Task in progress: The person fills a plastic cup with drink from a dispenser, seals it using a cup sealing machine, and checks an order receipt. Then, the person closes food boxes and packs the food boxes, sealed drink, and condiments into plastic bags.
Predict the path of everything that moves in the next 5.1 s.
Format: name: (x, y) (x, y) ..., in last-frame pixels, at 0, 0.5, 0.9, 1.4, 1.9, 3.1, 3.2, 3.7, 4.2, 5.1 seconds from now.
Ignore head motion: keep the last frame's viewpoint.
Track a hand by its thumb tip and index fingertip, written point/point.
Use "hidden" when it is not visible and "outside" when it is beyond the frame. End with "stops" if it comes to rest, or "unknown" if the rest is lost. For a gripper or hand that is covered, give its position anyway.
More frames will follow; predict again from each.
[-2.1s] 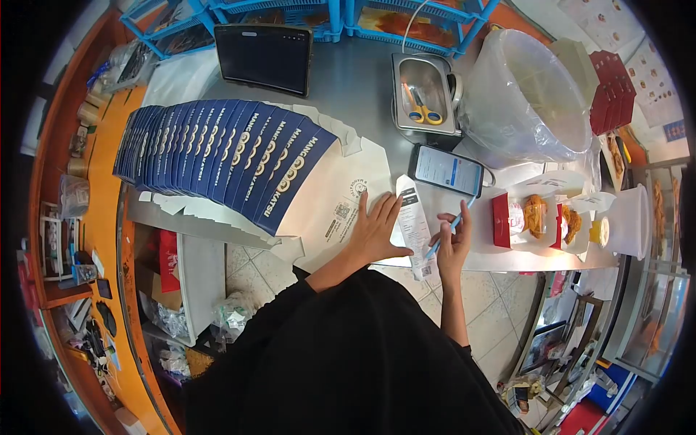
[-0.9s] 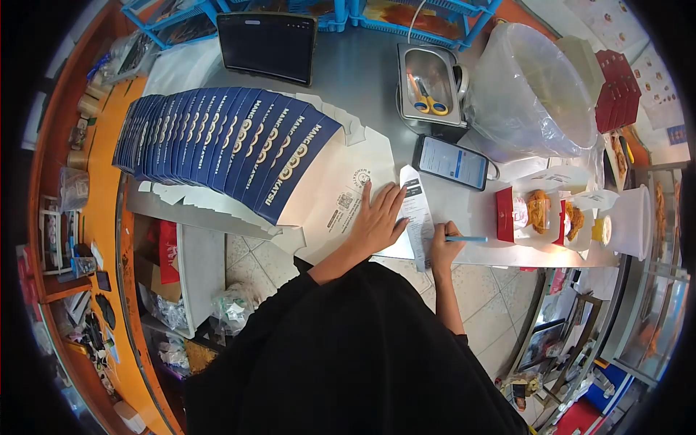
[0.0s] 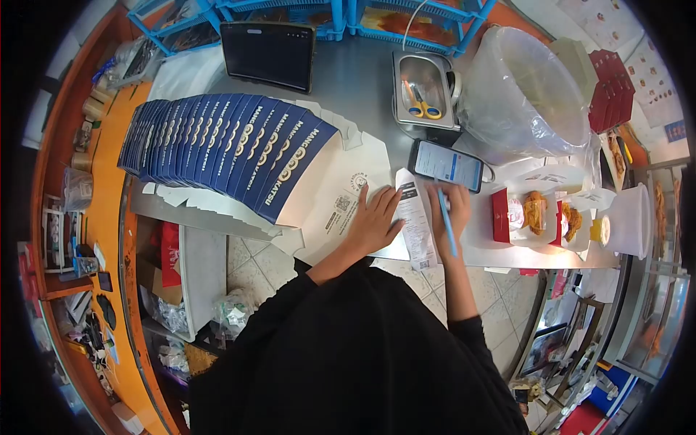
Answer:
blue pen: (446, 220) (413, 93) stops
red and white chicken box: (524, 214) (524, 214) (513, 220) (454, 233) (445, 226) (428, 234) (432, 232) (435, 236) stops
left hand: (403, 221)/(398, 192) (405, 226)/(407, 198) (417, 249)/(414, 202) (419, 198)/(422, 184) (435, 186)/(435, 184) (401, 232)/(419, 207) (410, 222)/(422, 198) (396, 261)/(414, 237) (402, 267)/(419, 253) (406, 270)/(425, 255)
right hand: (434, 188)/(440, 188) (482, 202)/(494, 187) (495, 247)/(499, 248) (519, 215)/(533, 212) (502, 203)/(497, 206) (472, 231)/(486, 200) (468, 232)/(482, 202) (458, 270)/(464, 249) (461, 264)/(460, 249) (464, 118)/(455, 129)

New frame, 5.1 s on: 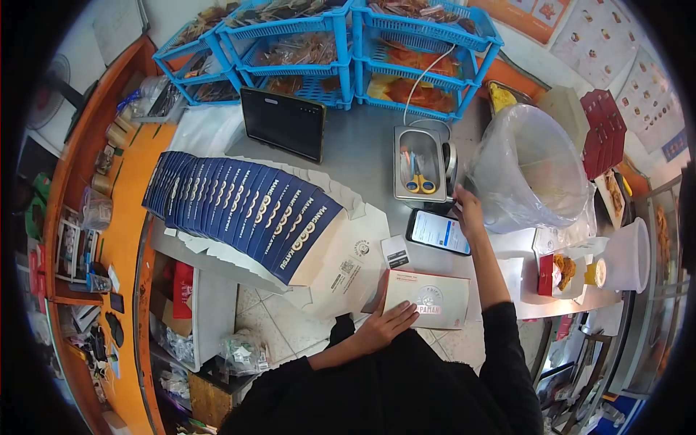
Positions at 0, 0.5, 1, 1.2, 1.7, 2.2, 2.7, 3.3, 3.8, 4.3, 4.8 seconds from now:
red and white chicken box: (560, 272) (560, 272) (560, 272) (560, 272) (568, 274) (560, 280) (569, 277) (561, 284) (563, 290) (550, 288) (550, 287)
left hand: (399, 326)/(416, 313) (399, 326)/(412, 315) (399, 329)/(405, 321) (400, 326)/(406, 321) (543, 273)/(545, 251) (570, 244)/(571, 246) (579, 243)/(580, 239) (533, 287)/(550, 268) (545, 307)/(555, 280) (532, 310)/(543, 299) (530, 312)/(538, 304)
right hand: (457, 189)/(449, 199) (445, 211)/(446, 225) (423, 324)/(421, 335) (417, 330)/(420, 334) (538, 291)/(549, 284) (591, 262)/(588, 262) (596, 252)/(596, 250) (577, 291)/(579, 277) (572, 308)/(579, 293) (557, 311)/(558, 302) (453, 187)/(447, 195)

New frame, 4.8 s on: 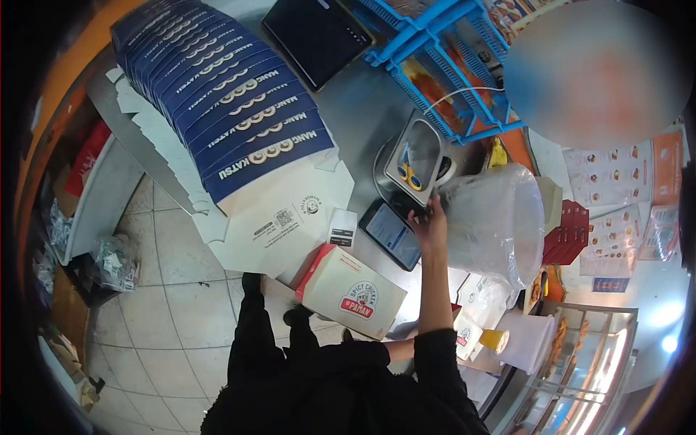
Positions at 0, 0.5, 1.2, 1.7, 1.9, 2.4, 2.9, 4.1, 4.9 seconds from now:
large clear plastic bag: hidden hidden hidden hidden hidden outside outside (398, 371) (367, 367)
left hand: (441, 350)/(450, 345) (443, 351)/(451, 345) (447, 349)/(450, 346) (323, 283)/(352, 265) (155, 37)/(162, 16) (147, 32)/(155, 14) (148, 30)/(154, 13) (339, 371)/(346, 357) (301, 392)/(302, 377)
right hand: (437, 198)/(426, 202) (413, 227)/(407, 237) (452, 353)/(440, 351) (471, 275)/(469, 273) outside outside outside (475, 362)/(475, 358) (418, 375)/(411, 380)

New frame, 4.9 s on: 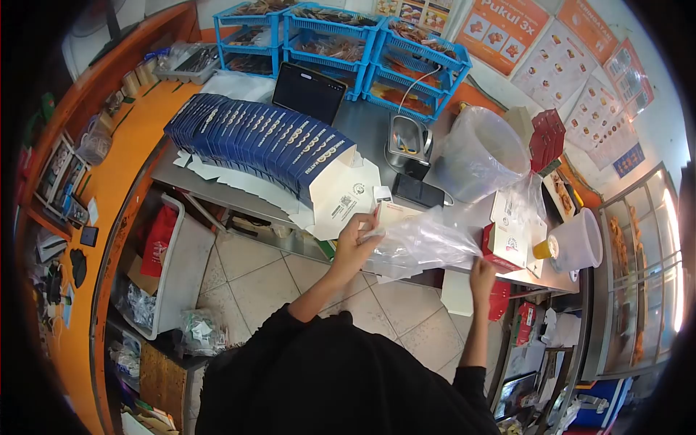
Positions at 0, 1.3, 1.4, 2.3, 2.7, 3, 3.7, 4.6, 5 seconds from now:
red and white chicken box: (408, 228) (408, 228) (408, 228) (527, 169) (438, 218) (434, 224) (424, 238) stops
red and white chicken box: (506, 244) (506, 244) (506, 244) (506, 244) (506, 244) (506, 244) (508, 238) (515, 232) (471, 184)
large clear plastic bag: (424, 244) (334, 235) (300, 250) (489, 235) (438, 231) (455, 199) (459, 201) (471, 196) (469, 208)
left hand: (383, 244)/(381, 232) (297, 251)/(301, 233) (266, 236)/(261, 219) (441, 207)/(446, 192) (430, 213)/(425, 191) (445, 186)/(441, 167) (463, 177)/(462, 166) (448, 181)/(452, 168) (452, 181)/(453, 184)
right hand: (473, 260)/(473, 271) (337, 252)/(336, 234) (340, 286)/(332, 269) (526, 184)/(523, 160) (419, 248)/(459, 216) (442, 225)/(439, 209) (509, 231)/(499, 212) (519, 233)/(531, 205) (487, 223)/(491, 180)

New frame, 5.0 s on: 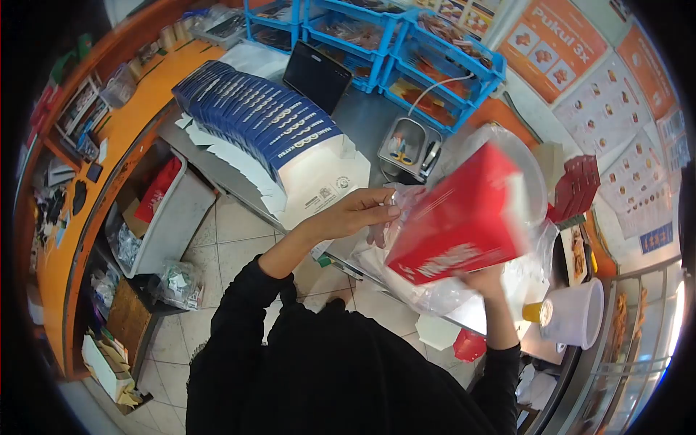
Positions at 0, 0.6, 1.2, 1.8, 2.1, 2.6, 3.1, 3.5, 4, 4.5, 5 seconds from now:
red and white chicken box: (462, 217) (390, 257) (338, 201) stops
small clear plastic bag: hidden hidden hidden hidden (277, 7) (230, 14) (201, 37) (196, 45) (199, 45) (194, 53) (206, 34)
spare small clear plastic bag: hidden hidden hidden hidden hidden hidden hidden hidden (234, 29) (292, 13) (287, 14)
left hand: (399, 213)/(404, 217) (385, 191)/(405, 181) (144, 143)/(144, 142) (138, 121)/(137, 120) (139, 125)/(136, 125) (187, 57)/(192, 52) (197, 39)/(202, 28) (194, 42)/(198, 26) (198, 43)/(200, 42) (194, 49)/(199, 47) (203, 29)/(208, 27)
right hand: (448, 278)/(474, 223) (419, 267)/(431, 237) (226, 65)/(228, 64) (252, 36)/(257, 35) (276, 7)/(282, 6) (231, 12)/(230, 14) (210, 28)/(216, 29) (206, 42)/(209, 42) (239, 20)/(239, 21) (290, 11)/(301, 8) (213, 36)/(215, 30)

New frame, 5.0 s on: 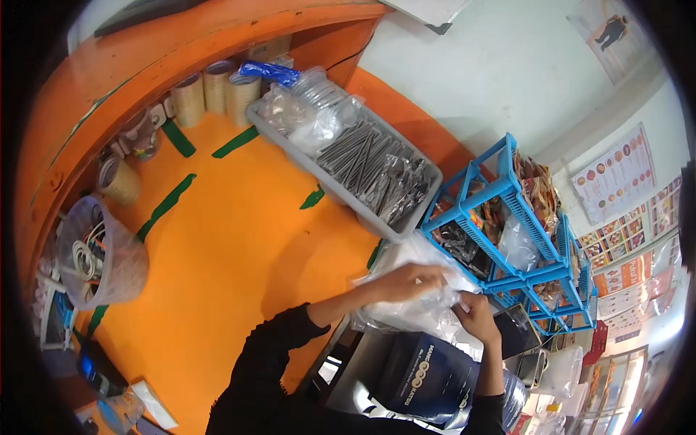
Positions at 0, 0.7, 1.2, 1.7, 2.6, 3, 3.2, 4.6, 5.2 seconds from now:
small clear plastic bag: (440, 296) (479, 393) outside outside outside outside outside outside outside
wrapped black straw: hidden (350, 147) hidden hidden outside outside hidden hidden hidden
left hand: (431, 276)/(441, 270) (356, 160)/(347, 158) (513, 419)/(508, 417) outside outside outside outside/(554, 434) outside outside
right hand: (457, 306)/(455, 286) (490, 399)/(490, 393) outside outside outside outside outside outside (532, 434)/(524, 431)

